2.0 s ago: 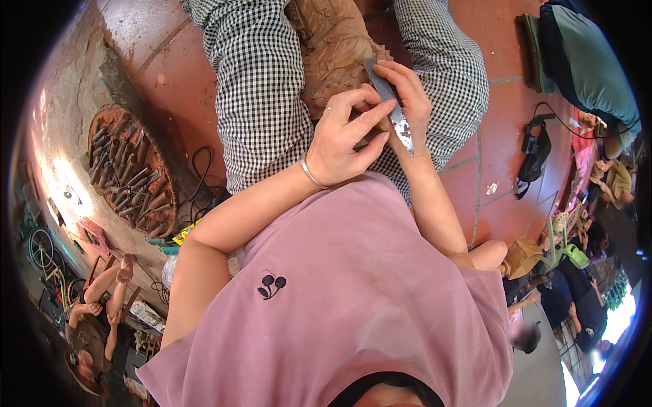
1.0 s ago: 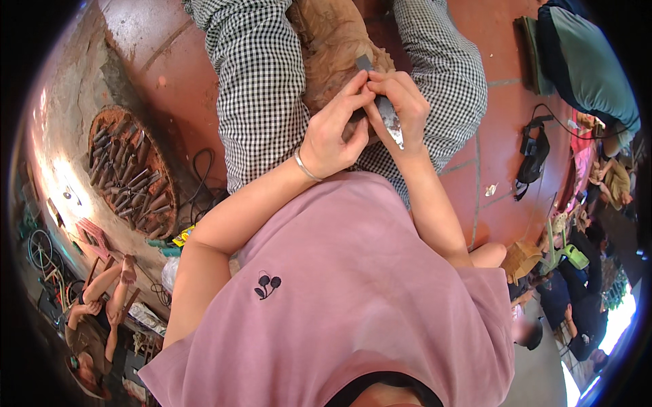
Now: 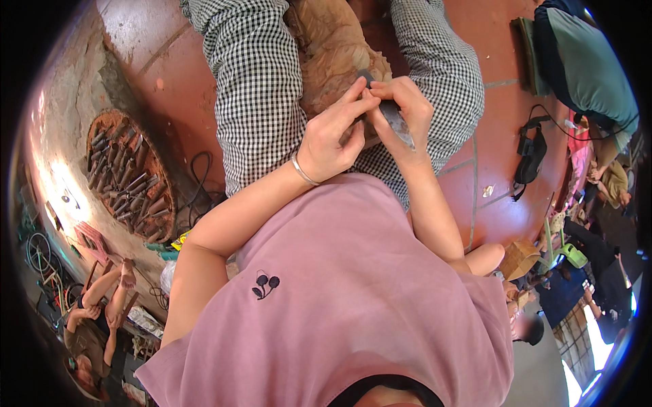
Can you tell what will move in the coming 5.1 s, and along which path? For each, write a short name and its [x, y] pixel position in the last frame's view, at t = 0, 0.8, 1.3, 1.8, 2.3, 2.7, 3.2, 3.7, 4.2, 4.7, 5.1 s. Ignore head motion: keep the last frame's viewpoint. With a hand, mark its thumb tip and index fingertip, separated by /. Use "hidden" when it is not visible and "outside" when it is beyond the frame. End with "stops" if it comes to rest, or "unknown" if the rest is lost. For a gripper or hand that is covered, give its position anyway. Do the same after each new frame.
flat steel carving blade: [388, 110] [399, 102] [406, 95] [393, 106] [383, 115] [367, 114] [346, 120] [323, 120] [326, 114] [315, 123] [317, 118]
left hand: [357, 120]/[374, 96] [366, 121]/[387, 94] [367, 116]/[391, 87] [358, 116]/[379, 87] [351, 114]/[370, 84] [345, 113]/[354, 83] [337, 134]/[343, 95] [331, 119]/[337, 91] [330, 115]/[341, 89] [320, 120]/[337, 94] [316, 117]/[339, 91]
right hand: [366, 95]/[375, 90] [380, 95]/[385, 88] [383, 92]/[385, 84] [377, 97]/[379, 87] [370, 98]/[373, 90] [352, 99]/[357, 92] [347, 112]/[344, 98] [341, 107]/[338, 90] [341, 102]/[343, 88] [333, 107]/[337, 97] [333, 105]/[337, 93]

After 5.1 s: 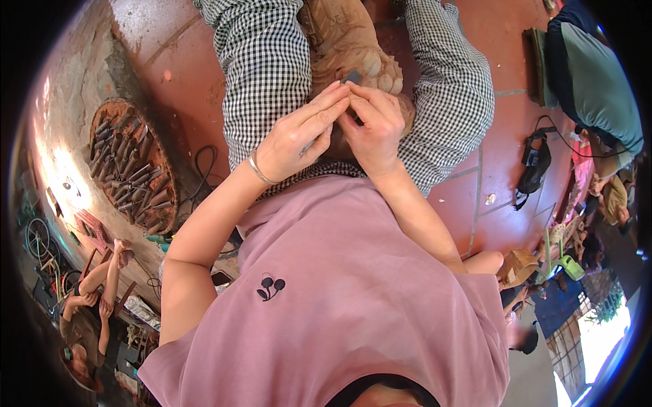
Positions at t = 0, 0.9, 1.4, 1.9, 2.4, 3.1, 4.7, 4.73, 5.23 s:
flat steel carving blade: [326, 120] [413, 95] [395, 99] hidden hidden hidden [408, 91] [410, 91] [387, 99]
left hand: [326, 119]/[350, 95] [361, 159]/[374, 121] [360, 156]/[378, 128] [352, 155]/[362, 134] [335, 145]/[346, 125] [338, 148]/[348, 130] [354, 147]/[367, 130] stops
right hand: [342, 107]/[347, 95] [382, 81]/[390, 78] [369, 83]/[377, 77] [359, 91]/[366, 84] [344, 80]/[352, 76] [344, 82]/[351, 77] [380, 75]/[384, 72] [382, 75]/[385, 72] [372, 77]/[377, 77]

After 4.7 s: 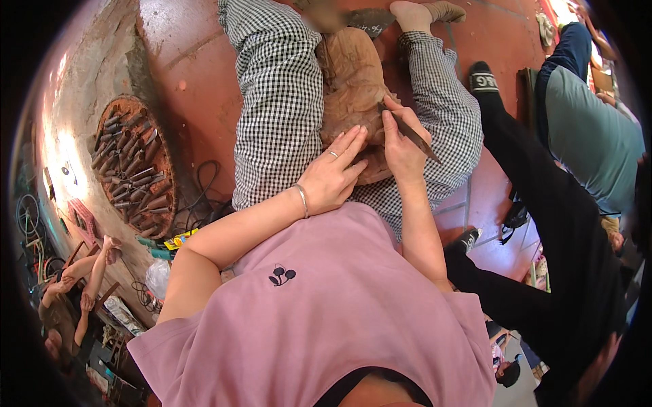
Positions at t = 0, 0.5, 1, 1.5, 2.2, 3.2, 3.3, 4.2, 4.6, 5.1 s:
flat steel carving blade: [407, 129] [387, 135] [418, 127] [397, 135] [447, 122] [422, 97] [437, 98] [413, 132] [428, 99] [412, 96]
right hand: [384, 113]/[387, 110] [375, 114]/[379, 115] [385, 114]/[391, 112] [377, 118]/[383, 113] [429, 106]/[428, 107] [391, 97]/[399, 103] [404, 88]/[407, 92] [391, 117]/[398, 111] [400, 93]/[399, 92] [384, 94]/[385, 93]

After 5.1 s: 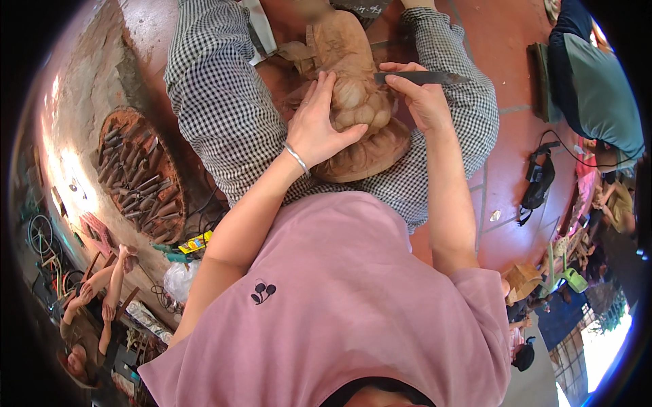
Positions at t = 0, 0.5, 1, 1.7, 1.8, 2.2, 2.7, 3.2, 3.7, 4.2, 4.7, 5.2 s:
flat steel carving blade: [421, 77] [388, 77] [400, 104] [400, 95] [402, 88] [380, 69] [369, 104] [384, 140] [383, 144] [385, 154] [375, 146] [380, 132]
carved wooden statue: [348, 83] [341, 84] [334, 83] [334, 83] [334, 83] [334, 83] [333, 86] [346, 90] [341, 89] [344, 85] [338, 80] [344, 86]
dark support block with markings: [362, 10] [362, 10] [362, 10] [362, 10] [362, 10] [362, 10] [385, 16] [356, 2] outside stops
left hand: [362, 128]/[327, 72] [356, 130]/[319, 74] [351, 151]/[366, 122] [375, 157]/[377, 100] [378, 152]/[378, 93] [369, 128]/[365, 77] [371, 28]/[394, 1] [360, 12]/outside outside outside outside [328, 121]/[324, 85]
right hand: [389, 77]/[391, 75] [363, 89]/[361, 84] [367, 96]/[367, 95] [374, 91]/[365, 90] [374, 89]/[366, 88] [357, 68]/[350, 65] [338, 104]/[340, 98] [356, 137]/[356, 129] [356, 140]/[356, 133] [359, 142]/[358, 134] [358, 131]/[358, 122] [368, 118]/[372, 111]

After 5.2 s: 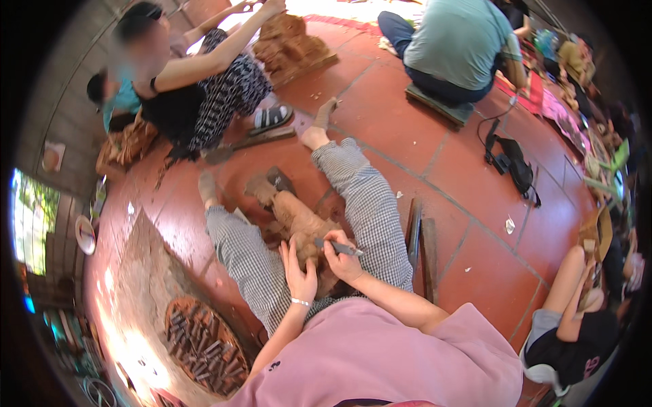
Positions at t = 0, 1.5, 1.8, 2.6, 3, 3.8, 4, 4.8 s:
flat steel carving blade: [339, 247] [335, 250] [334, 251] [330, 249] [352, 239] [328, 259] [330, 261] [328, 271]
carved wooden statue: [308, 229] [308, 229] [308, 229] [308, 229] [303, 239] [288, 241] stops
left hand: [309, 261]/[293, 240] [297, 186]/[295, 176] [292, 183]/[287, 177] [294, 185]/[285, 176] [277, 247]/[272, 238] [322, 278]/[303, 253] stops
right hand: [325, 244]/[326, 238] [324, 255]/[330, 246] [324, 257]/[328, 248] [320, 255]/[323, 243] [336, 233]/[332, 230] [313, 259]/[312, 253] [315, 260]/[317, 256] [312, 268]/[312, 262]

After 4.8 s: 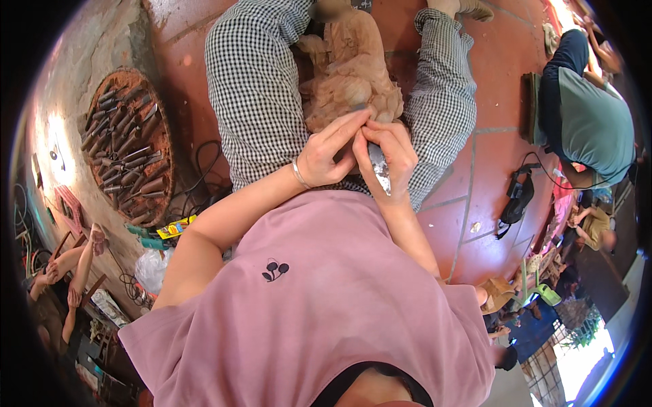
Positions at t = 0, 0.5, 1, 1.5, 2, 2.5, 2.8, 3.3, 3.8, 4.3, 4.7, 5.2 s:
flat steel carving blade: [376, 155] [380, 154] [391, 139] [403, 135] [410, 111] [398, 119] [408, 112] [401, 128] [399, 123] [413, 123] [397, 129] [396, 127]
left hand: [351, 144]/[370, 110] [350, 147]/[371, 116] [356, 144]/[377, 107] [358, 145]/[382, 109] [366, 155]/[385, 144] [373, 164]/[378, 151] [374, 162]/[376, 152] [371, 159]/[375, 153] stops
right hand: [358, 134]/[366, 129] [363, 136]/[371, 131] [372, 124]/[378, 119] [382, 125]/[386, 118] [388, 103]/[392, 100] [379, 100]/[381, 96] [383, 100]/[384, 96] [377, 110]/[379, 100] [378, 112]/[381, 103] [385, 105]/[386, 100] [376, 107]/[379, 102] [376, 106]/[381, 102]

